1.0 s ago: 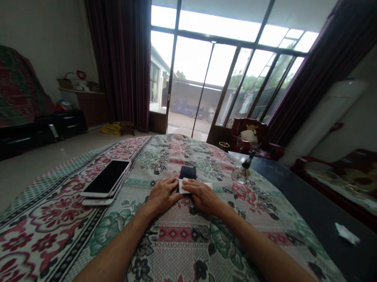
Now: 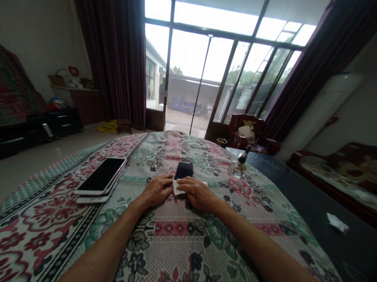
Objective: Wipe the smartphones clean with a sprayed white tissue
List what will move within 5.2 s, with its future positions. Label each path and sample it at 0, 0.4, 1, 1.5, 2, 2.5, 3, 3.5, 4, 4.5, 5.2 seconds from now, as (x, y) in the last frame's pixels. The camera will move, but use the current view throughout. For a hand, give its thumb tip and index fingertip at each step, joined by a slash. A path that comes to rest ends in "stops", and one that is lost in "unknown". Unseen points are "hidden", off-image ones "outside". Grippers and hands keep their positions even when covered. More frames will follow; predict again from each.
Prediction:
folded white tissue: (181, 187) (189, 186) (191, 180) (184, 175) (180, 164) (183, 180) (180, 170) (187, 165) (183, 177) (184, 188) (182, 189)
right hand: (187, 192)/(175, 192) (197, 189)/(185, 192) (197, 185)/(186, 185) (190, 180)/(181, 180) (185, 167)/(179, 169) (188, 186)/(178, 186) (187, 172)/(180, 174) (192, 169)/(186, 170) (189, 182)/(179, 181) (191, 195)/(177, 192) (185, 195)/(179, 197)

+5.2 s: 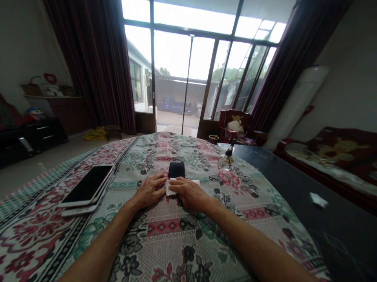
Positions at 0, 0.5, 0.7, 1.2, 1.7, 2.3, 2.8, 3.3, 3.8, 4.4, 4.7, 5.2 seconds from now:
folded white tissue: (173, 187) (184, 184) (177, 187) (188, 183) (174, 186) (182, 182) (177, 187) (183, 181) (180, 181) (180, 181) (180, 183) (178, 180)
left hand: (165, 189)/(168, 180) (167, 190)/(169, 180) (166, 190)/(169, 180) (168, 190)/(170, 180) (166, 188)/(171, 181) (167, 188)/(170, 180) (166, 188)/(170, 180) (167, 188)/(170, 180) (168, 189)/(170, 179) (170, 188)/(172, 180) (173, 192)/(173, 182) (172, 191)/(172, 179)
right hand: (177, 193)/(170, 196) (192, 189)/(182, 194) (183, 193)/(175, 196) (198, 188)/(188, 190) (177, 192)/(169, 192) (189, 187)/(178, 188) (184, 194)/(174, 195) (190, 187)/(180, 187) (187, 188)/(177, 188) (186, 188)/(179, 189) (185, 189)/(180, 191) (180, 186)/(175, 183)

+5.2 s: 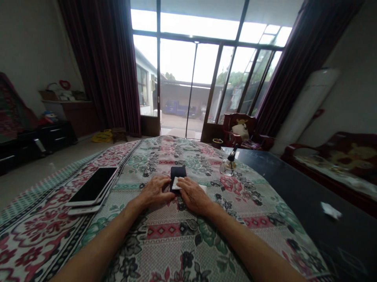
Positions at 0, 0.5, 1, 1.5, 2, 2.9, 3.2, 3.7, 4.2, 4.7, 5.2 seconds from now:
folded white tissue: (178, 184) (179, 183) (176, 183) (177, 178) (176, 169) (177, 176) (180, 171) (183, 171) (179, 182) (178, 168) (178, 180)
left hand: (172, 195)/(173, 183) (171, 196)/(171, 174) (171, 196)/(172, 172) (171, 195)/(172, 174) stops
right hand: (181, 190)/(175, 187) (180, 190)/(175, 188) (179, 188)/(174, 185) (179, 181)/(173, 183) (178, 170)/(172, 172) (179, 178)/(171, 178) (182, 174)/(176, 172) (185, 172)/(179, 172) (183, 181)/(176, 184) (181, 169)/(176, 170) (182, 183)/(174, 182)

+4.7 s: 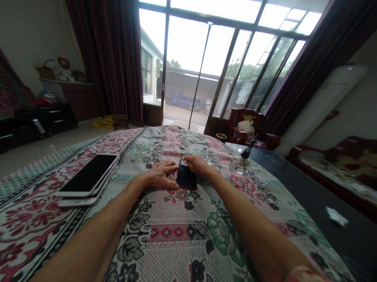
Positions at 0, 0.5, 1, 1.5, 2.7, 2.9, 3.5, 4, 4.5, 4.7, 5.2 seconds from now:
folded white tissue: (184, 161) (186, 174) (190, 169) (195, 169) (195, 173) (195, 178) (192, 179) (192, 181) (191, 176) (191, 176) (183, 182)
right hand: (188, 162)/(183, 163) (190, 179)/(181, 177) (194, 172)/(186, 170) (198, 172)/(191, 172) (196, 174)/(193, 177) (196, 177)/(195, 183) (196, 177)/(192, 178) (194, 181)/(195, 187) (191, 174)/(193, 181) (193, 175)/(193, 181) (184, 183)/(183, 188)

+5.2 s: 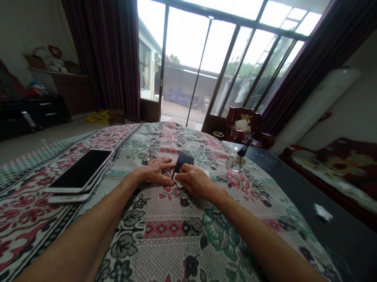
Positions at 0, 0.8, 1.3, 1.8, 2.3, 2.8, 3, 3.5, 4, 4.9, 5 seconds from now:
folded white tissue: (179, 179) (177, 179) (188, 178) (185, 173) (178, 176) (189, 168) (180, 168) (191, 164) (182, 164) (184, 158) (189, 158)
right hand: (180, 180)/(179, 185) (177, 179)/(176, 183) (191, 177)/(188, 183) (186, 173)/(184, 177) (180, 176)/(179, 179) (191, 168)/(189, 171) (182, 168)/(180, 171) (194, 163)/(191, 166) (184, 163)/(182, 166) (187, 157)/(184, 159) (192, 157)/(189, 159)

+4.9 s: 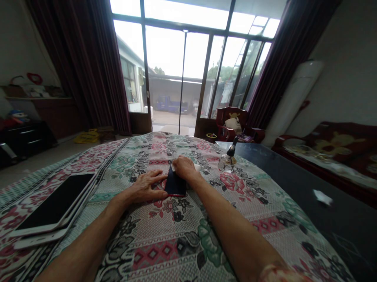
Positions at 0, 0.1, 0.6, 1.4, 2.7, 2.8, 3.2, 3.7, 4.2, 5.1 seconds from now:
folded white tissue: (174, 167) (180, 166) (170, 165) (176, 165) (181, 166) (182, 165) (183, 170) (183, 186) (178, 166) (175, 170)
right hand: (177, 166)/(175, 168) (183, 165)/(180, 167) (169, 167)/(168, 167) (179, 164)/(176, 167) (184, 165)/(182, 168) (184, 164)/(183, 167) (186, 172)/(183, 175) (189, 185)/(187, 190) (183, 167)/(180, 169) (178, 170)/(177, 173)

